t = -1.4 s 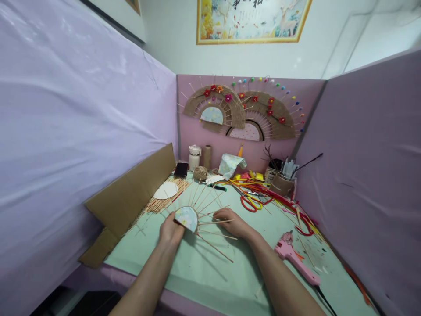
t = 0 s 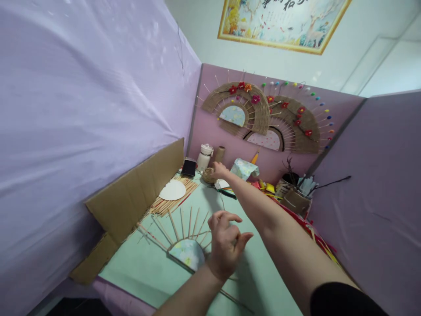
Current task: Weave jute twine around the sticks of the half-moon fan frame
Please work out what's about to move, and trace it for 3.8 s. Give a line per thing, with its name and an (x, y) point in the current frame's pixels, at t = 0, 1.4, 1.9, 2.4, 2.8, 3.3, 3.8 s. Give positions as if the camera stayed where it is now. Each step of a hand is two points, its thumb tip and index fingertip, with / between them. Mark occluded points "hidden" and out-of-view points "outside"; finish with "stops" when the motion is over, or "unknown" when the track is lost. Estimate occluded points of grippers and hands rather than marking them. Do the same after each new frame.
ball of jute twine: (209, 176) (261, 214) (241, 216) (217, 194) (253, 228) (258, 251) (238, 211)
left hand: (248, 230)/(244, 240) (251, 217)/(245, 217) (231, 205)/(227, 207) (208, 197)/(209, 187) (242, 220)/(248, 212) (249, 235)/(256, 232) (225, 206)/(226, 207)
right hand: (208, 176)/(212, 164) (262, 220)/(259, 205) (280, 215)/(279, 223) (291, 219)/(296, 217) (247, 233)/(248, 207) (247, 235)/(241, 213) (281, 215)/(273, 214)

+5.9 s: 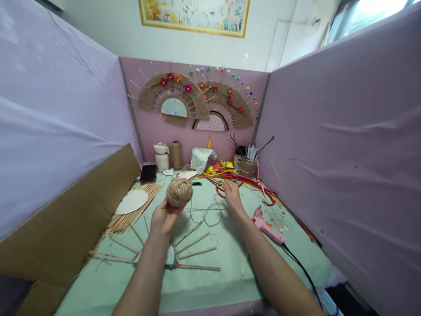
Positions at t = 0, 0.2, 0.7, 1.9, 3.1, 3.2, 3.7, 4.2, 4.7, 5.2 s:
ball of jute twine: (180, 192) (185, 194) (182, 197) (178, 196) (173, 197) (164, 196) (167, 193) (184, 197) (177, 194) (182, 190)
loose length of jute twine: (210, 213) (207, 217) (219, 214) (226, 214) (227, 215) (229, 214) (226, 215) (234, 210) (226, 212) (224, 210)
left hand: (170, 195)/(173, 185) (176, 194)/(179, 184) (171, 195)/(172, 195) (167, 195)/(166, 195) (162, 197)/(162, 191) (155, 198)/(154, 189) (160, 197)/(159, 183) (177, 197)/(180, 185) (170, 199)/(170, 192) (174, 195)/(173, 196)

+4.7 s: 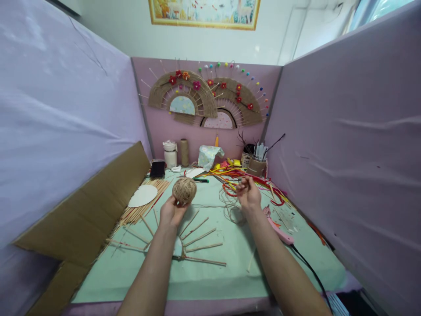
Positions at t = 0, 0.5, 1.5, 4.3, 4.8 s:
ball of jute twine: (184, 190) (189, 186) (182, 187) (179, 169) (179, 169)
green-handled thread snips: (200, 180) (200, 180) (200, 180) (187, 178) (196, 180)
right hand: (248, 176)/(247, 180) (228, 182)/(226, 181) (253, 166)/(249, 172) (188, 181)/(181, 172) (181, 236)/(180, 228)

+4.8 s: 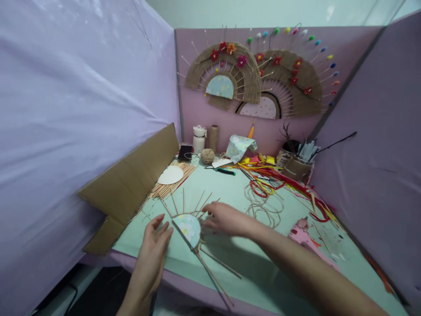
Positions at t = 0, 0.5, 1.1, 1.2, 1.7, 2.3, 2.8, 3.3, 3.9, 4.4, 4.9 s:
half-moon fan frame with sticks: (187, 229) (189, 217) (193, 183) (193, 185) (193, 187) (195, 189) (199, 194) (201, 196) (204, 198) (198, 192) (200, 191)
left hand: (170, 224)/(164, 216) (191, 206)/(188, 204) (195, 172)/(194, 167) (195, 174)/(193, 166) (194, 175)/(193, 163) (198, 175)/(196, 166) (203, 181)/(204, 171) (206, 184)/(209, 173) (212, 188)/(215, 174) (202, 178)/(201, 166) (200, 176)/(199, 167)
right hand: (203, 223)/(202, 214) (204, 245)/(198, 222) (251, 184)/(233, 185) (244, 189)/(233, 193) (247, 192)/(247, 195) (256, 189)/(257, 193) (265, 182)/(264, 187) (268, 182)/(271, 189) (280, 181)/(282, 192) (257, 188)/(260, 193) (229, 225)/(233, 227)

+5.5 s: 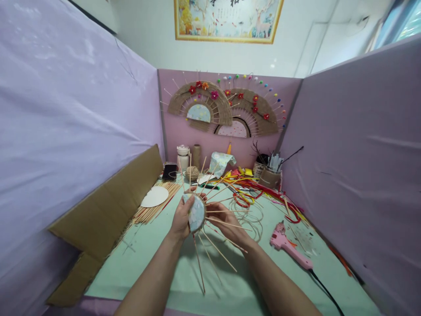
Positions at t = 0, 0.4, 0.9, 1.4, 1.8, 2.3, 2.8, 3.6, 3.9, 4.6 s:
half-moon fan frame with sticks: (195, 212) (202, 216) (203, 218) (201, 217) (197, 215) (191, 211) (188, 208) (196, 207) (193, 206) (188, 205)
left hand: (195, 195)/(193, 188) (202, 198)/(204, 199) (209, 208)/(209, 204) (207, 207)/(204, 197) (204, 205)/(202, 196) (196, 199)/(194, 194) (189, 197)/(187, 191) (204, 206)/(205, 196) (199, 201)/(203, 197) (193, 198)/(196, 193)
right hand: (208, 217)/(208, 208) (213, 207)/(212, 208) (214, 208)/(214, 211) (218, 209)/(222, 214) (249, 191)/(246, 198) (240, 196)/(242, 202) (213, 230)/(209, 226) (213, 213)/(208, 210) (214, 214)/(209, 211) (216, 211)/(215, 211)

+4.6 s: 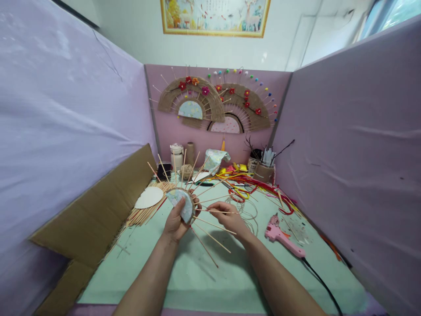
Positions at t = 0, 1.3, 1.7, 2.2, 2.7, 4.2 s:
half-moon fan frame with sticks: (182, 205) (180, 202) (176, 200) (177, 200) (173, 200) (181, 199)
left hand: (186, 197)/(190, 191) (177, 193)/(190, 193) (182, 196)/(185, 193) (187, 196)/(184, 195) (181, 195)/(180, 191) (193, 200)/(189, 186)
right hand: (211, 209)/(209, 209) (207, 232)/(208, 236) (210, 223)/(214, 228) (230, 194)/(235, 202) (214, 211)/(222, 217) (210, 212)/(218, 219)

